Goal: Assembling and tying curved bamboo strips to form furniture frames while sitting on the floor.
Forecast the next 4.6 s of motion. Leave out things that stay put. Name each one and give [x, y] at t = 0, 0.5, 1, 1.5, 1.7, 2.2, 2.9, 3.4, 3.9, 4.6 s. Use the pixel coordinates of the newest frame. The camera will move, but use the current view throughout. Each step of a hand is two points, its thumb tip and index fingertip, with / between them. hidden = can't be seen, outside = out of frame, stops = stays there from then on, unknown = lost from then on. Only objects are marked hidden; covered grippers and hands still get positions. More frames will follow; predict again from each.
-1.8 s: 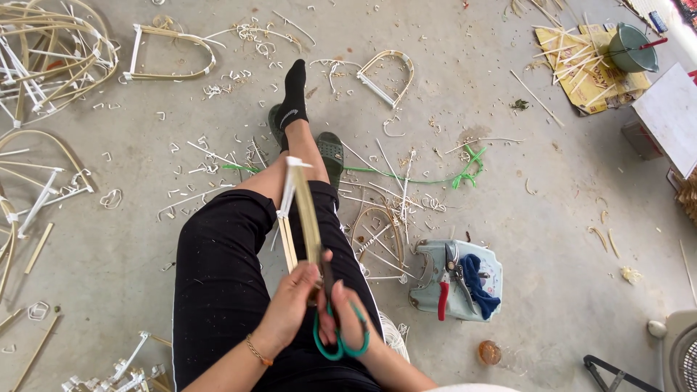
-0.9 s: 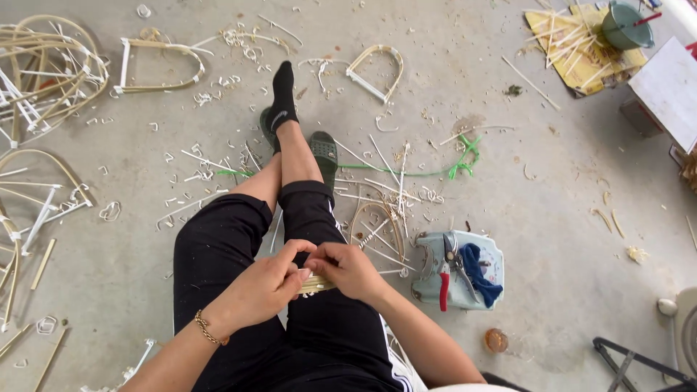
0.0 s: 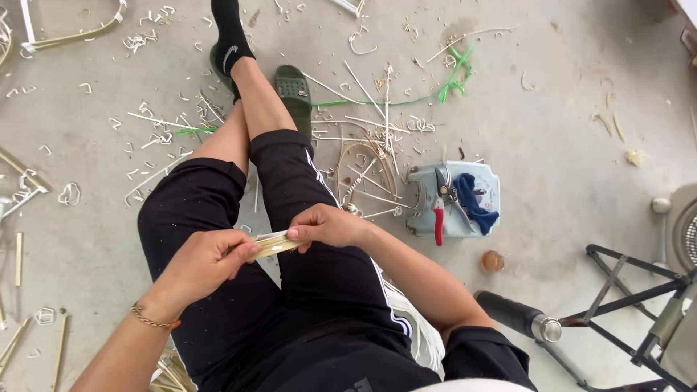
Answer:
curved bamboo frame with white bindings: [273, 243] [276, 261] [265, 266] [263, 253] [270, 239] [249, 252] [273, 249] hidden hidden [265, 304]
left hand: [258, 247]/[252, 263] [257, 274]/[263, 281] [240, 283]/[255, 281] [239, 253]/[252, 263] [237, 223]/[259, 236] [218, 239]/[235, 225] [242, 283]/[242, 261] unknown
right hand: [291, 237]/[292, 248] [320, 239]/[324, 251] [313, 240]/[318, 250] [317, 227]/[326, 240] [343, 201]/[341, 218] [313, 226]/[316, 237] [297, 258]/[294, 257] [390, 298]/[390, 293] [335, 264]/[329, 256] [394, 232]/[400, 219]

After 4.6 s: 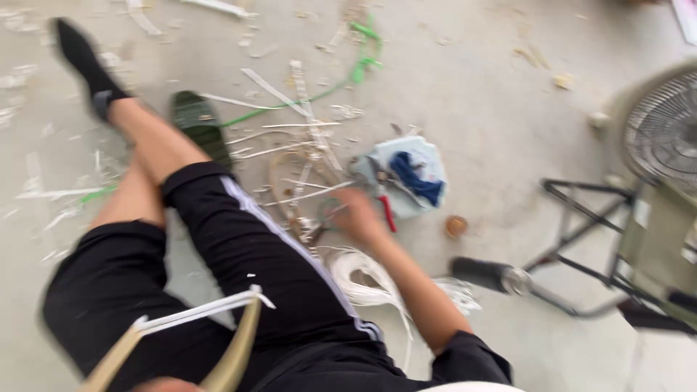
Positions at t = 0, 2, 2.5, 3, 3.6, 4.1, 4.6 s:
curved bamboo frame with white bindings: [191, 343] [133, 267] stops
green-handled scissors: [323, 223] [326, 232] [308, 232] [312, 285] [318, 281] [335, 262] [346, 249]
white tying strip: hidden [88, 180] [219, 262] [92, 343] [82, 340] [42, 316] [100, 223]
left hand: [125, 351]/[131, 321] [71, 227]/[86, 225] [167, 294]/[182, 292] [234, 281]/[240, 274] [241, 286]/[246, 278] [203, 272]/[202, 262] outside
right hand: [332, 211]/[335, 196] [330, 255]/[323, 238] [285, 238]/[286, 214] [299, 308]/[288, 264] [298, 308]/[305, 281] [267, 243]/[253, 220] [385, 207]/[385, 203]

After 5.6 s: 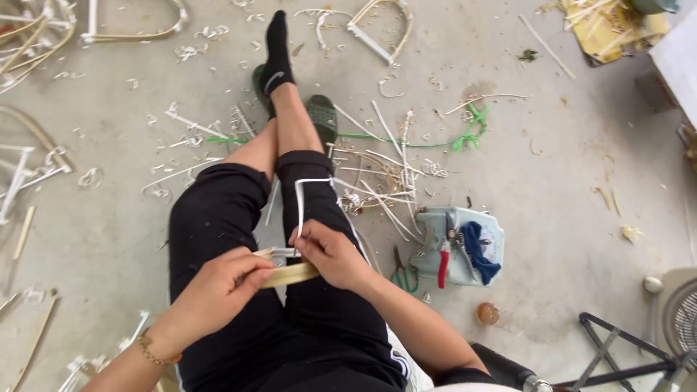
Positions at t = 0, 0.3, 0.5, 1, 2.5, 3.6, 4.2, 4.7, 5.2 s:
curved bamboo frame with white bindings: [285, 269] [281, 280] [281, 268] [274, 261] [268, 266] [266, 264] [297, 262] [276, 259] [266, 263]
white tying strip: [301, 207] [298, 207] [311, 203] [303, 223] [310, 223] [302, 228] [280, 187] [280, 203] [321, 308]
left hand: [268, 274]/[271, 272] [269, 277]/[265, 281] [280, 277]/[278, 258] [274, 230]/[275, 234] [278, 256]/[281, 233] [277, 252]/[280, 230] [279, 261]/[279, 243] [274, 255]/[276, 241] [278, 247]/[281, 234]
right hand: [304, 240]/[299, 240] [293, 250]/[291, 248] [307, 232]/[304, 231] [285, 253]/[287, 258] [290, 262]/[298, 266] [283, 264]/[291, 274] [284, 208]/[290, 213] [296, 229]/[296, 235] [281, 284]/[289, 276]

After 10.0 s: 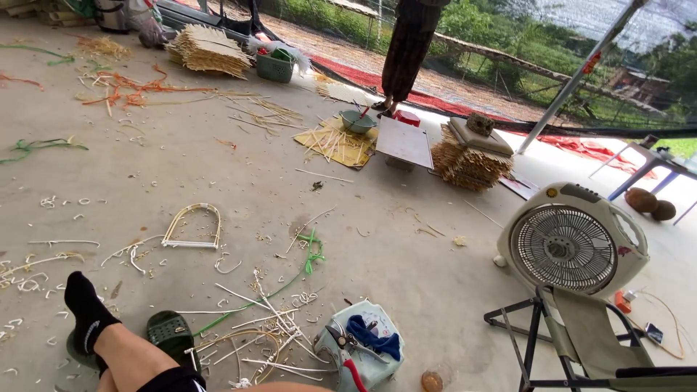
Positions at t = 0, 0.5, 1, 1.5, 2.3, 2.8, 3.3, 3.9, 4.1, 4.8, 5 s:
white tying strip: hidden [180, 365] outside outside outside outside outside outside outside [164, 376] [160, 381]

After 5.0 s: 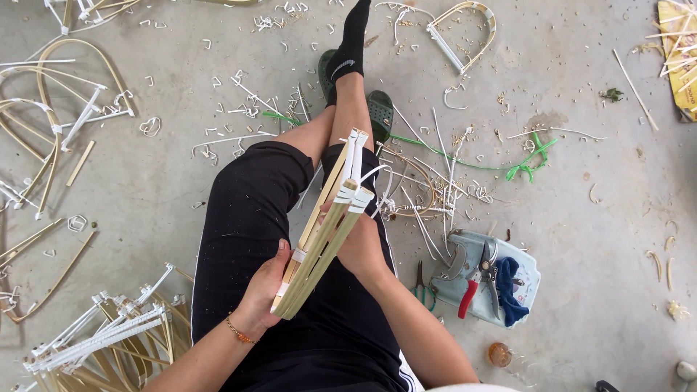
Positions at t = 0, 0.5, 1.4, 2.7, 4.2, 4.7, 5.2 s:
curved bamboo frame with white bindings: [325, 226] [334, 229] [324, 228] [333, 227] [290, 217] [271, 201] [273, 181]
green-handled scissors: [421, 287] [421, 287] [421, 287] [421, 287] [421, 287] [410, 303] [399, 308]
white tying strip: [379, 174] [332, 213] [397, 204] [384, 215] [340, 272] [353, 269] [356, 258]
left hand: [281, 242]/[310, 261] [293, 246]/[309, 268] [298, 247]/[314, 266] [303, 245]/[320, 255] [329, 246]/[332, 257] [307, 248]/[316, 241] [326, 230]/[332, 223]
right hand: [322, 220]/[324, 209] [310, 242]/[317, 234] [318, 251]/[319, 239] [320, 276]/[302, 273] [358, 308]/[351, 315] [405, 319]/[418, 298] [379, 300]/[388, 279]

